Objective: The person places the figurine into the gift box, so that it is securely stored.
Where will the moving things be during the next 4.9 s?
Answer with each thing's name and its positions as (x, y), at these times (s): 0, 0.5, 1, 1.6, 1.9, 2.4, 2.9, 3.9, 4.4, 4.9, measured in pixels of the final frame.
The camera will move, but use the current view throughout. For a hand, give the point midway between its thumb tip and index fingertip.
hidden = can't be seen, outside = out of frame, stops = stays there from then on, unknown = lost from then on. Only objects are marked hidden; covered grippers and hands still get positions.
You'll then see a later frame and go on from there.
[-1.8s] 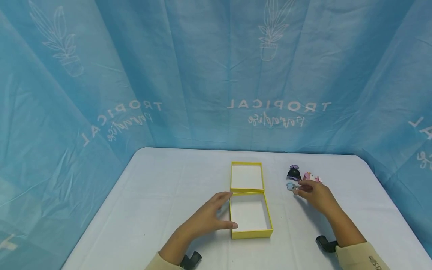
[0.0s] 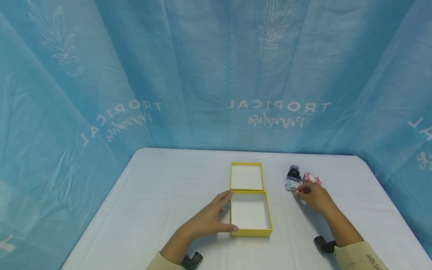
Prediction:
tiny brown and white figurine: (295, 191) (296, 191) (293, 189) (286, 189) (284, 188) (281, 186) (277, 189) (266, 192) (257, 194) (250, 197)
right hand: (289, 193) (289, 191) (284, 187) (277, 181) (275, 180) (271, 181) (267, 184) (257, 190) (250, 191) (242, 193)

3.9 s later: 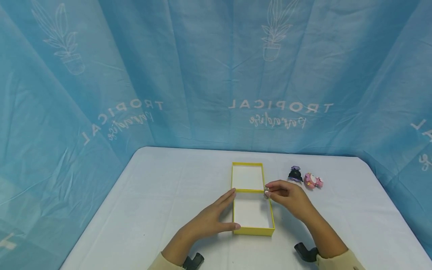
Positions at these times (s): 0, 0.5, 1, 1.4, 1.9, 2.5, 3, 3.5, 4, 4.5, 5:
tiny brown and white figurine: (267, 192) (259, 194) (252, 197) (246, 200) (242, 204) stops
right hand: (259, 191) (252, 192) (244, 193) (238, 195) (234, 199) (233, 201) stops

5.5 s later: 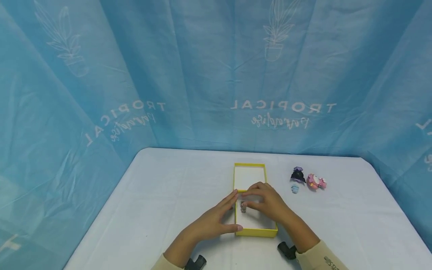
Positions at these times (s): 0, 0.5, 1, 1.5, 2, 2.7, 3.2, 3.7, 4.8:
right hand: (236, 200) (242, 190) (251, 183) (263, 177) (275, 173) (291, 168) (299, 167) (301, 171) (304, 180)

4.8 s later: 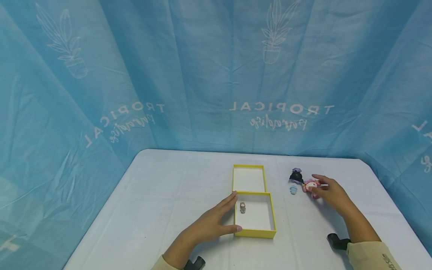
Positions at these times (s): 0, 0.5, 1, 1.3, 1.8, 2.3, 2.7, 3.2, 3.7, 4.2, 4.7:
pink and white figurine: (312, 187) (312, 188) (312, 189) (311, 188) (305, 189) (295, 190) (289, 193) (282, 195) (275, 198) (268, 202) (262, 204)
right hand: (302, 181) (303, 184) (303, 183) (301, 183) (296, 184) (286, 185) (281, 187) (275, 189) (268, 191) (260, 197) (254, 199)

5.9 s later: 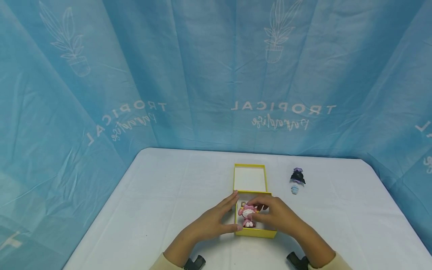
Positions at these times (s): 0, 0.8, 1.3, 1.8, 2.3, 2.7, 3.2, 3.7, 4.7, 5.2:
right hand: (240, 210) (237, 215) (237, 215) (237, 215) (237, 215) (238, 211) (241, 207) (247, 200) (270, 185) (278, 181)

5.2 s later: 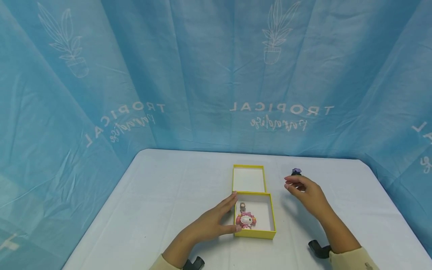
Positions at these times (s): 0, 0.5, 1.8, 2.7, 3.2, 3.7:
right hand: (277, 181) (287, 178) (289, 180) (285, 188) (284, 190) (283, 193)

